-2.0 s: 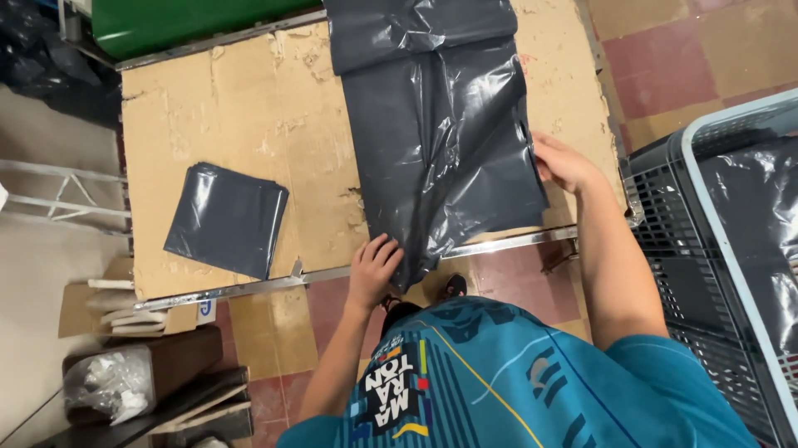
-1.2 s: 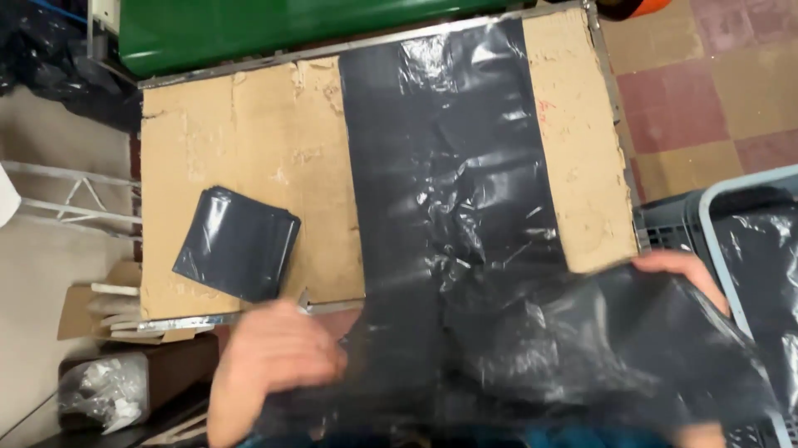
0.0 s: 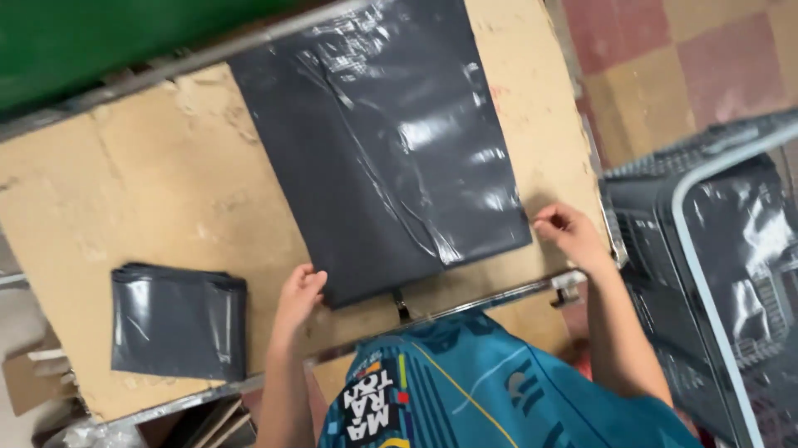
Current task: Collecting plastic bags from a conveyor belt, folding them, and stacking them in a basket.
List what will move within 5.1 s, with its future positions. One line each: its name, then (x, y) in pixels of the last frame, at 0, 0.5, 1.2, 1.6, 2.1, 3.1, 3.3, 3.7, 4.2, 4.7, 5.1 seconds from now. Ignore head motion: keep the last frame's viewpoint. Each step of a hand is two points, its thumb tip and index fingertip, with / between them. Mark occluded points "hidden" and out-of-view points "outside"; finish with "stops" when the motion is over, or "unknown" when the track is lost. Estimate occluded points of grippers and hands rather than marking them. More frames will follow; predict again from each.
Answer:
black plastic bag: (384, 149) (389, 165) (394, 158) (383, 144) (399, 166) (426, 224) (423, 222) (416, 220) (452, 250) (462, 220) (468, 239)
left hand: (322, 270)/(318, 268) (327, 283)/(323, 283) (400, 253)/(389, 225) (416, 189)/(404, 152) (338, 137)/(376, 136) (424, 202)/(403, 169) (343, 216)/(302, 202) (389, 310)/(358, 265) (415, 258)/(425, 276) (400, 218)/(384, 222) (421, 251)/(405, 247)
right hand: (534, 222)/(535, 218) (516, 246)/(526, 242) (419, 272)/(413, 233) (437, 71)/(473, 26) (439, 79)/(447, 66) (411, 196)/(416, 153) (472, 167)/(493, 125) (454, 232)/(466, 190) (472, 315)/(467, 316) (504, 239)/(505, 251) (494, 247)/(510, 237)

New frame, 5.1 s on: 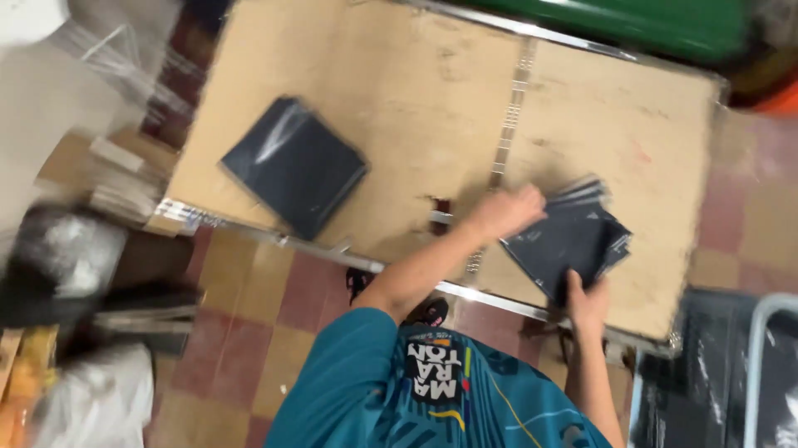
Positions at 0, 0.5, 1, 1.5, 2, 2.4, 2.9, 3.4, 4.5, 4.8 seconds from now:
folded black plastic bag: (295, 165) hidden hidden hidden (393, 250) (720, 414) outside hidden hidden hidden
black plastic bag: (567, 240) (290, 156) (299, 161) (301, 168) (405, 214) (793, 425) outside hidden hidden hidden
black plastic bag: hidden hidden hidden hidden hidden hidden hidden hidden outside (316, 68)
black plastic bag: hidden hidden hidden hidden hidden hidden hidden hidden outside (537, 124)
left hand: (539, 216)/(527, 207) (236, 129)/(217, 128) (271, 121)/(251, 112) (278, 133)/(260, 115) (414, 174)/(390, 99) (691, 369)/(686, 362) (577, 275)/(575, 279) (407, 103)/(410, 111) (320, 2)/(320, 19) (257, 151)/(261, 156)
right hand: (573, 267)/(586, 271) (333, 195)/(338, 198) (329, 195)/(330, 185) (317, 196)/(340, 177) (431, 245)/(441, 217) outside outside (793, 367)/(791, 361) (579, 101)/(571, 104) (546, 259)/(538, 260)

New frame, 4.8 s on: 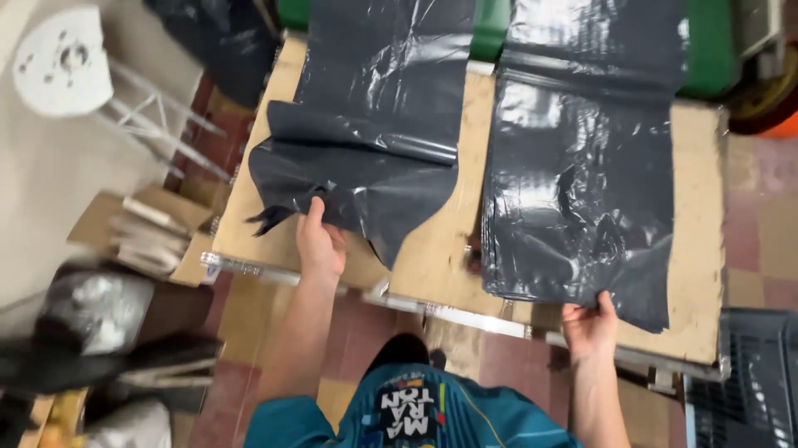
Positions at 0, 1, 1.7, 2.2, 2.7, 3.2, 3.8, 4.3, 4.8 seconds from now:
black plastic bag: (372, 124) (340, 205) (317, 235) (332, 231) (286, 274) (349, 162) (377, 138) (367, 156) (347, 196)
black plastic bag: (583, 162) (502, 281) stops
left hand: (318, 203)/(320, 207) (325, 211)/(334, 201) (333, 311)/(325, 305) (248, 293)/(237, 299) (181, 345)/(187, 322) (267, 135)/(272, 113) (322, 111)/(312, 81) (307, 102)/(341, 118) (288, 163)/(280, 148)
right hand: (602, 289)/(593, 291) (418, 279)/(436, 275) (422, 292)/(417, 291) (410, 303)/(416, 310) (412, 379)/(410, 371) (476, 161)/(471, 150) (442, 90)/(455, 54) (420, 131)/(420, 125) (408, 256)/(401, 244)

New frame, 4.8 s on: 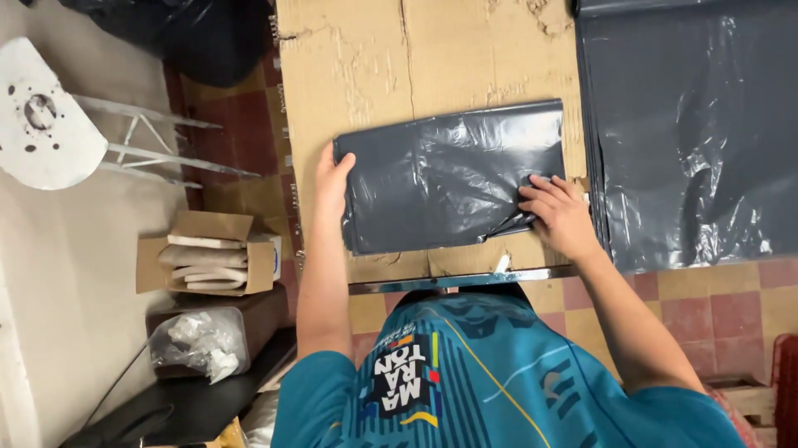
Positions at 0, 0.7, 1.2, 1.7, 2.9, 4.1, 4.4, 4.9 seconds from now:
black plastic bag: (451, 178) (455, 181) (457, 173) (456, 196) (439, 192) stops
black plastic bag: (692, 137) (692, 137) (692, 137) (692, 137) (706, 105) (710, 122) (648, 118) (653, 117)
left hand: (354, 155)/(335, 138) (425, 180)/(405, 143) (406, 250)/(384, 210) (407, 182)/(415, 210) (602, 252)/(643, 202) (648, 44)/(622, 66) (598, 25)/(574, 39) (668, 43)/(637, 36)
right hand: (532, 217)/(523, 208) (474, 172)/(490, 132) (482, 190)/(491, 150) (479, 255)/(468, 250) outside outside (797, 18)/outside outside

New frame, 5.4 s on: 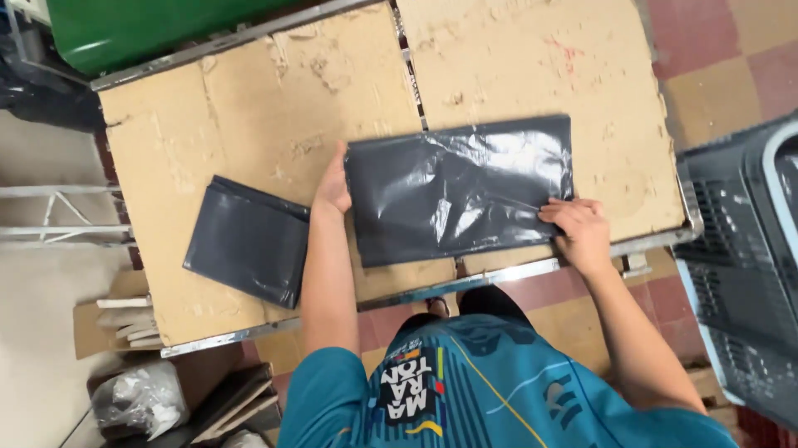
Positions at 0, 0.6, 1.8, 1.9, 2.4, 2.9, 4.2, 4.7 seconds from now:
black plastic bag: (459, 190) (469, 204) (471, 212) (485, 220) (496, 200) (491, 241) (170, 259) (225, 253)
left hand: (342, 142)/(366, 144) (473, 219)/(464, 184) (455, 286)/(445, 280) (462, 244)/(454, 253) (434, 194)/(423, 197) (420, 253)/(416, 258) (216, 239)/(180, 214) (228, 195)/(211, 179)
right hand: (555, 225)/(539, 215) (438, 244)/(448, 195) (465, 287)/(446, 271) (485, 289)/(465, 276) (527, 236)/(525, 241) (533, 230)/(527, 218) (240, 294)/(223, 252) (245, 303)/(238, 245)

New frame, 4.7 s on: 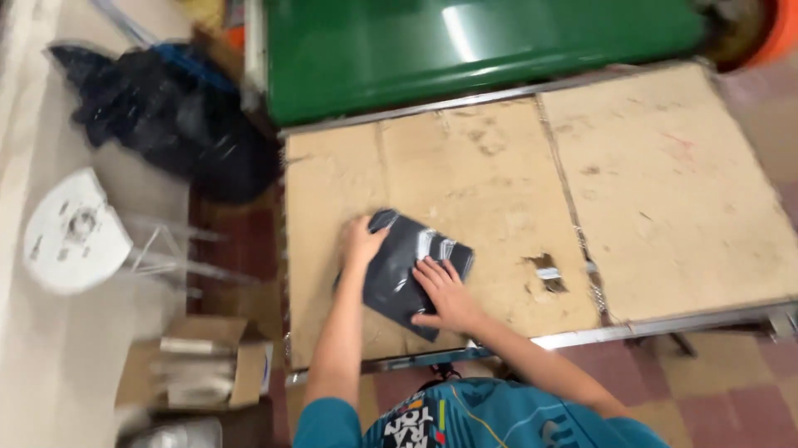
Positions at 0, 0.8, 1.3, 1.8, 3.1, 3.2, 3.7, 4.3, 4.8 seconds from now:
black plastic bag: (405, 270) outside outside outside hidden hidden hidden hidden hidden
black plastic bag: hidden hidden hidden hidden hidden hidden outside (379, 58) (399, 241)
black plastic bag: hidden hidden hidden hidden hidden hidden outside (562, 17) (608, 192)
left hand: (387, 229)/(371, 215) outside (740, 329)/(740, 330) (752, 332)/(745, 328) (441, 259)/(444, 260) (432, 234)/(435, 240) (401, 123)/(409, 134) (376, 127)/(383, 132) (407, 346)/(440, 360)
right hand: (411, 322)/(414, 266) outside outside outside (581, 226)/(606, 211) (585, 209)/(603, 201) (597, 97)/(575, 114) (580, 109)/(572, 120) (646, 292)/(628, 304)

